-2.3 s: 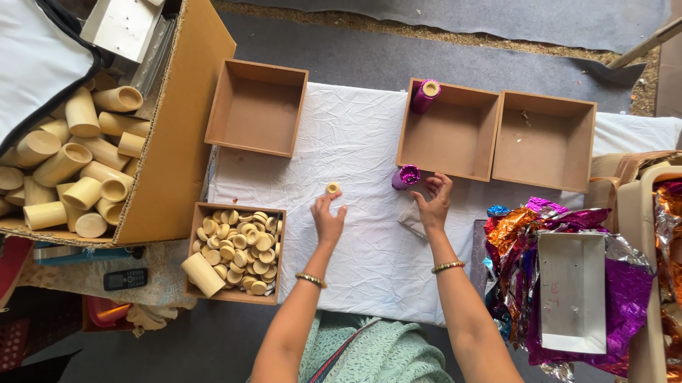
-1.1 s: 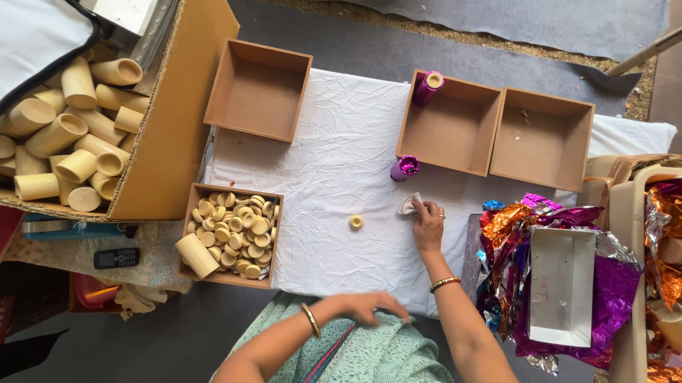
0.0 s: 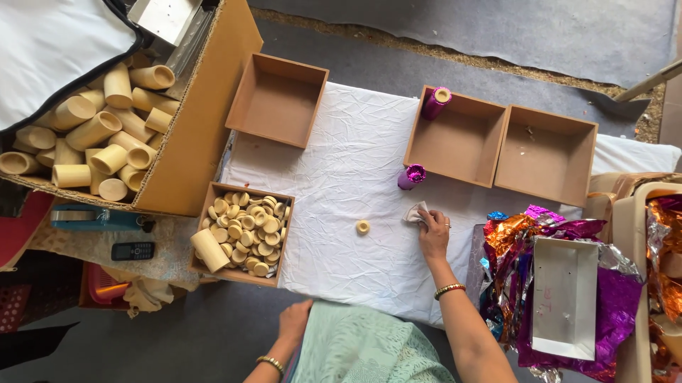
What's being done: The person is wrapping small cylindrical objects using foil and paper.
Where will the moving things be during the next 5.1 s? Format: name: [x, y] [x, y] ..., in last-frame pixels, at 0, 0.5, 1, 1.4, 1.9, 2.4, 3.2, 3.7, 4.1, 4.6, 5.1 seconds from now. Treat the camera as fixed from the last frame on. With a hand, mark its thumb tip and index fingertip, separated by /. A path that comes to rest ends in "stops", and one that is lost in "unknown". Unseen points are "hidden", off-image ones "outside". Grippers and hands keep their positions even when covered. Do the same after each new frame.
small round wooden cap: [362, 228] [368, 227] [372, 225] [375, 222] [377, 218] [377, 220] [379, 218] [380, 216] hidden hidden hidden
small white wiping cloth: [416, 214] [413, 215] [374, 214] [389, 220] [392, 224] [381, 231] [376, 210] [398, 213] [382, 206] [384, 218] [380, 222]
left hand: [309, 306]/[310, 307] [370, 236]/[371, 221] [370, 227]/[369, 211] [374, 228]/[377, 205] [372, 224]/[376, 199] [372, 224]/[380, 199] [378, 223]/[371, 196] [377, 223]/[374, 193] [377, 222]/[376, 193] [375, 225]/[380, 212] [373, 226]/[381, 213]
right hand: [422, 223]/[419, 211] [417, 225]/[417, 211] [376, 224]/[373, 209] [390, 231]/[389, 219] [391, 232]/[391, 223] [388, 236]/[388, 226] [386, 213]/[383, 205] [396, 226]/[392, 218] [384, 218]/[379, 209] [386, 230]/[382, 221] [384, 224]/[383, 219]

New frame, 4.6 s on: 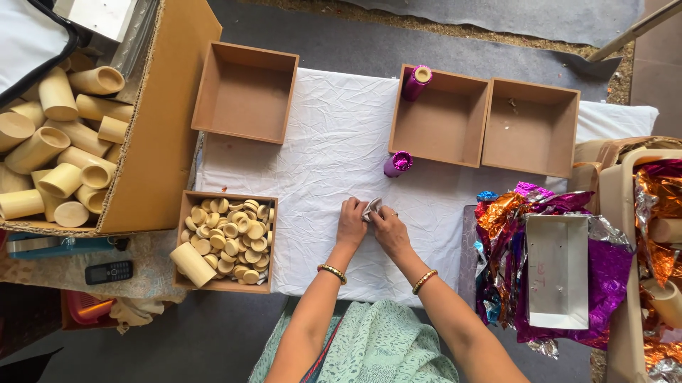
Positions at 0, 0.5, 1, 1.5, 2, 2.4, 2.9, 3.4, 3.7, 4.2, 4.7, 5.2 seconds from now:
small round wooden cap: hidden hidden hidden hidden [372, 214] hidden hidden hidden [358, 202] hidden hidden hidden
small white wiping cloth: [372, 210] [368, 214] [366, 214] [372, 211] [402, 205] [376, 213] [367, 203] [361, 205] [362, 216] [369, 195] [377, 193] [375, 194]
left hand: [363, 218]/[367, 204] [362, 218]/[368, 205] [362, 218]/[369, 206] [364, 216]/[369, 204] [373, 221]/[371, 205] [378, 218]/[372, 204] [359, 195]/[365, 187] [352, 195]/[364, 186] [346, 189]/[360, 181] [366, 204]/[370, 191] [375, 205]/[373, 195] [379, 207]/[375, 195]
right hand: [374, 222]/[370, 213] [373, 215]/[370, 210] [370, 217]/[369, 212] [371, 222]/[370, 213] [404, 205]/[403, 201] [385, 217]/[382, 209] [370, 219]/[367, 207] [368, 217]/[363, 204] [374, 226]/[366, 216] [378, 200]/[376, 189] [382, 203]/[385, 190] [384, 204]/[385, 190]

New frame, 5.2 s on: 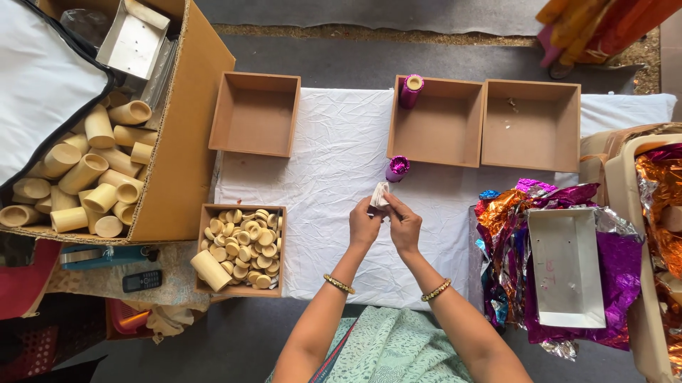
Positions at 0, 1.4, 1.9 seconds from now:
left hand: [385, 208]/[381, 197] [370, 204]/[370, 197] [374, 199]/[373, 193]

